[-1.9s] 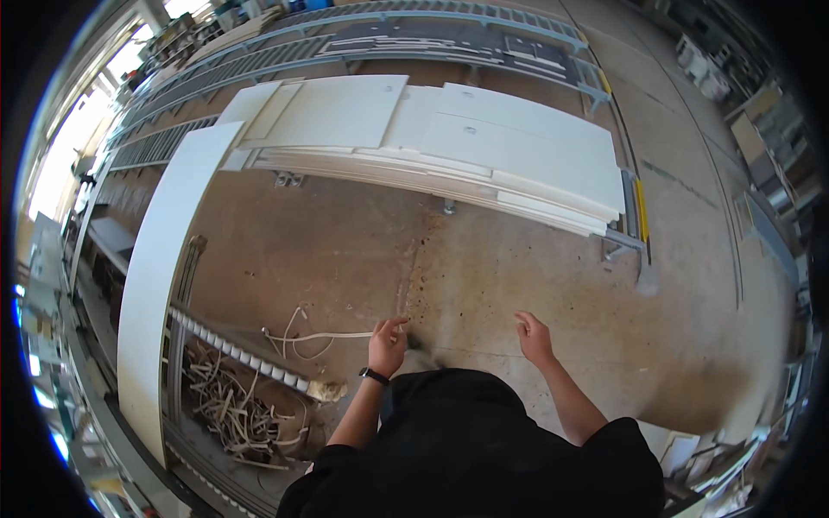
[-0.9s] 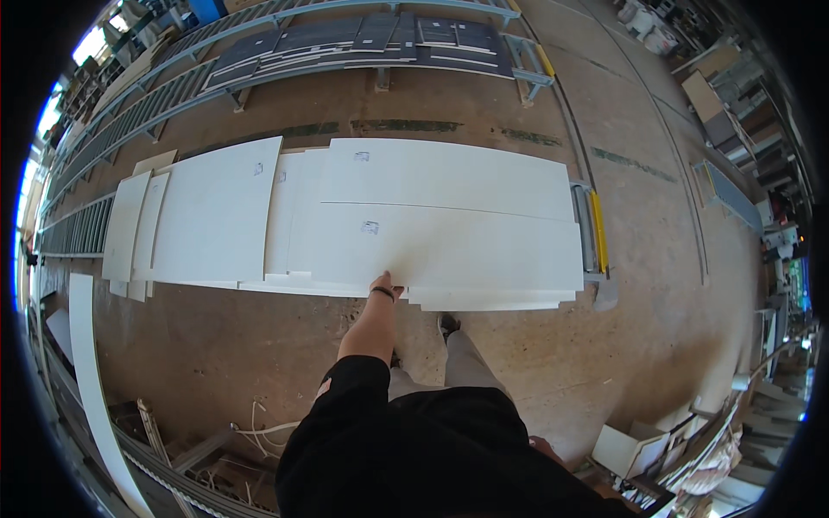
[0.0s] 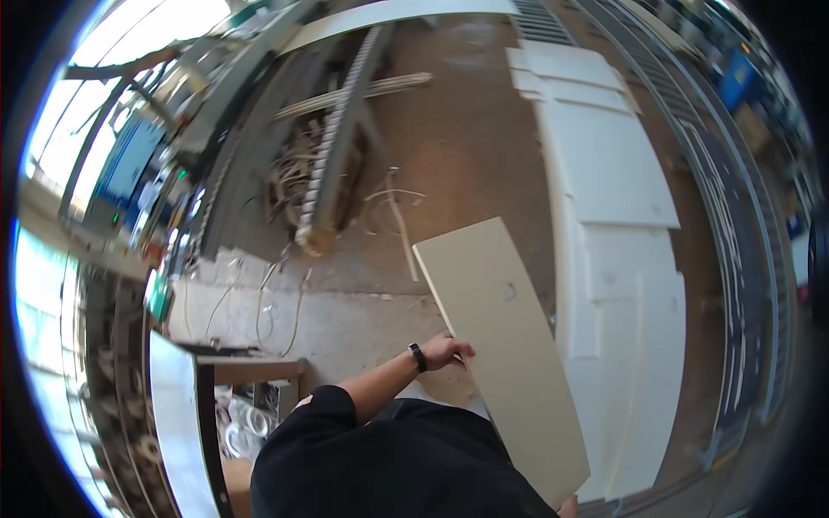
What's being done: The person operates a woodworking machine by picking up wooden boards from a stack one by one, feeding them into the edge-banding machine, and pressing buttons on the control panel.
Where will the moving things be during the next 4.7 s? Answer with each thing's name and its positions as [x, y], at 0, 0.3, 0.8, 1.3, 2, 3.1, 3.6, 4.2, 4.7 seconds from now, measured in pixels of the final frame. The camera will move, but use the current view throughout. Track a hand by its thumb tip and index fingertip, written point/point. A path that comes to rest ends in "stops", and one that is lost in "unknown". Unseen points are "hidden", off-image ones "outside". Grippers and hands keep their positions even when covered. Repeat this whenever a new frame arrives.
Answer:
long white board: [512, 356] [406, 278] [268, 250] [241, 244] [232, 239] [248, 156] [335, 20] stops
left hand: [468, 352]/[474, 347] [341, 309]/[349, 300] [222, 289]/[227, 282] [201, 277]/[209, 274] [200, 261]/[207, 265] [221, 192]/[224, 196] [250, 241]/[253, 231] [331, 311]/[343, 307] [463, 328]/[469, 328]

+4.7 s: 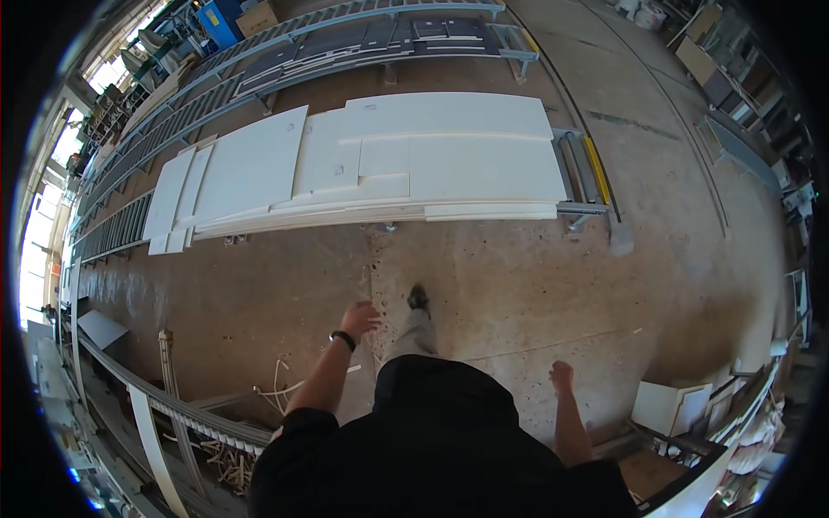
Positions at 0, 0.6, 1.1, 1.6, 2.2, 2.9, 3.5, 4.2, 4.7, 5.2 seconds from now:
long white board: [447, 114] [430, 122] [444, 131] [462, 155] [473, 239] [364, 445] outside outside outside outside
left hand: [369, 308]/[371, 303] [333, 163]/[318, 168] [368, 190]/[347, 198] [378, 265]/[372, 272] [442, 385]/[438, 393] [406, 506]/[401, 504] outside outside outside outside
right hand: [553, 366]/[551, 366] [557, 351]/[553, 351] [567, 301]/[567, 306] [576, 179]/[574, 178] [507, 137]/[506, 137] [373, 211]/[370, 227] [263, 355]/[272, 360] [273, 434]/[277, 419] [252, 424]/[254, 408] [233, 423]/[234, 408]

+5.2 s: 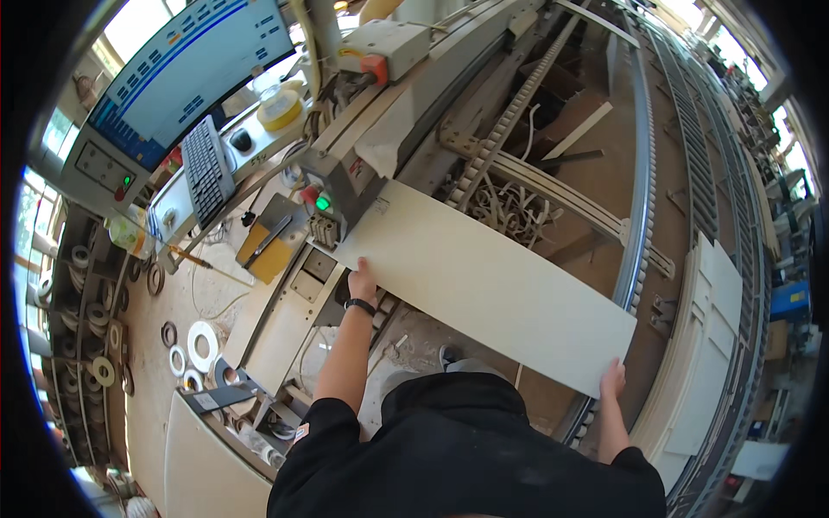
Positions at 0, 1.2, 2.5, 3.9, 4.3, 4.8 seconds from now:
long white board: [492, 285] [609, 46] stops
large square white board: outside outside outside outside outside [425, 496]
left hand: [360, 257]/[371, 268] [440, 435]/[441, 436] outside outside outside [364, 509]/[364, 488]
right hand: [606, 390]/[609, 389] outside outside outside [560, 507]/[565, 496] [511, 475]/[519, 463]

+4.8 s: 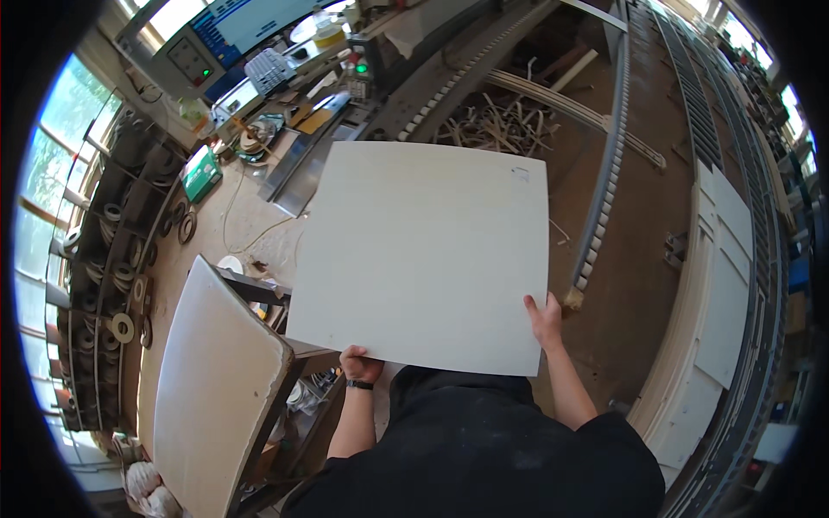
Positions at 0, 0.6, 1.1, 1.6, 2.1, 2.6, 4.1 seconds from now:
large square white board: [425, 255] [335, 207] [370, 156] [419, 118] [451, 91] outside outside
medium rectangular white board: hidden hidden hidden hidden [665, 448] [665, 448] outside
left hand: [361, 354]/[365, 326] [306, 285]/[313, 275] [354, 269]/[367, 274] [390, 211]/[406, 225] [431, 171]/[445, 181] [459, 344]/[455, 345] [579, 499]/[572, 492]
right hand: [525, 297]/[533, 295] [457, 286]/[464, 289] [460, 256]/[469, 261] [486, 202]/[494, 209] [506, 295]/[507, 294] [478, 470]/[476, 467] outside

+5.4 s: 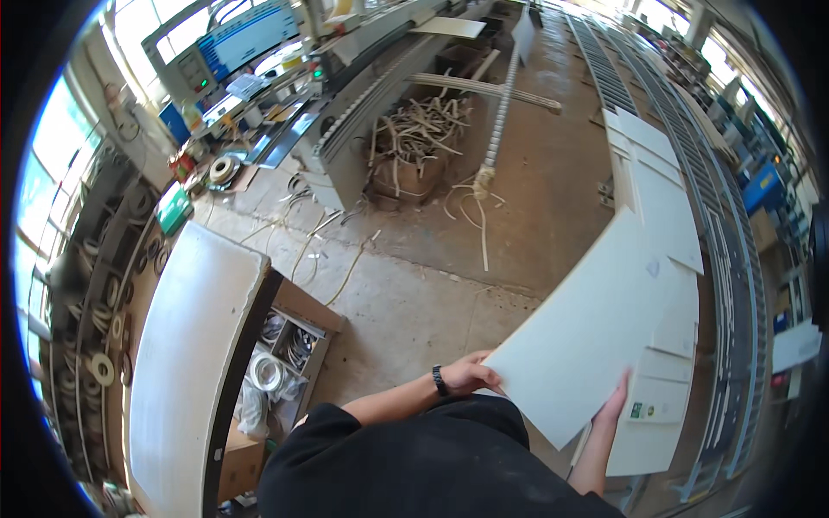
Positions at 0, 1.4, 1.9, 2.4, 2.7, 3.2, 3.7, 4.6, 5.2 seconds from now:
medium rectangular white board: [583, 330] [319, 156] [333, 137] [360, 116] [376, 102] [404, 68] stops
left hand: [493, 383]/[511, 365] [290, 174]/[300, 186] [308, 153]/[317, 169] [329, 126]/[336, 140] [337, 113]/[340, 121] [367, 150]/[372, 140] [436, 214]/[455, 206] [578, 290]/[582, 293] [611, 346]/[615, 338]
right hand: [629, 373]/[612, 360] [369, 141]/[375, 144] [381, 121]/[386, 125] [397, 100]/[402, 104] [396, 87]/[398, 83] [410, 205]/[410, 204] [450, 324]/[449, 326] [491, 406]/[491, 405] [598, 434]/[594, 438]

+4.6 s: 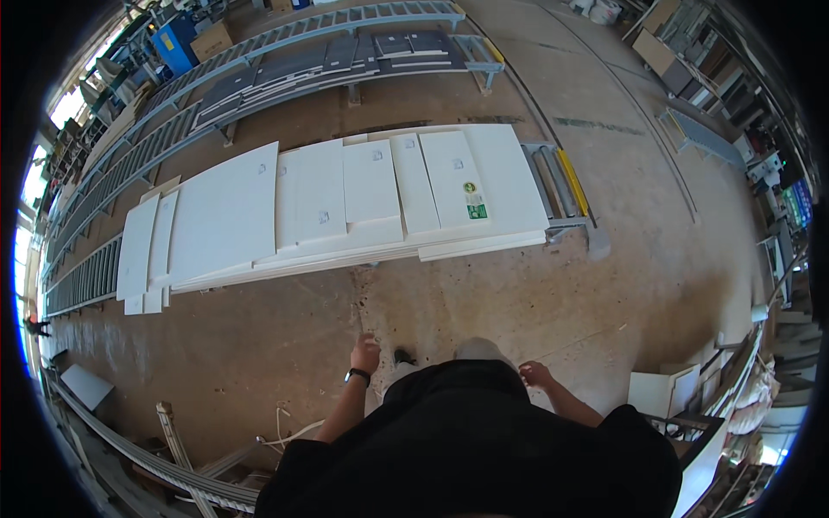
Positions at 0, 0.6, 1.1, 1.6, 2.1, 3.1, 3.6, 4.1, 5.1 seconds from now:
narrow white board: [414, 184] [414, 184] [414, 177] [438, 210] [463, 214] outside outside outside outside
white board with green stickers: [456, 177] [456, 177] [456, 174] [477, 190] [495, 188] [285, 509] outside outside outside
left hand: [372, 349]/[370, 339] [412, 274]/[397, 266] [424, 242]/[401, 245] [452, 271]/[432, 280] [491, 268]/[483, 256] outside outside outside outside
right hand: [522, 375]/[518, 373] [503, 242]/[504, 240] [478, 224]/[483, 226] [505, 231]/[513, 233] [522, 213]/[517, 217] [298, 487]/[297, 481] outside outside outside

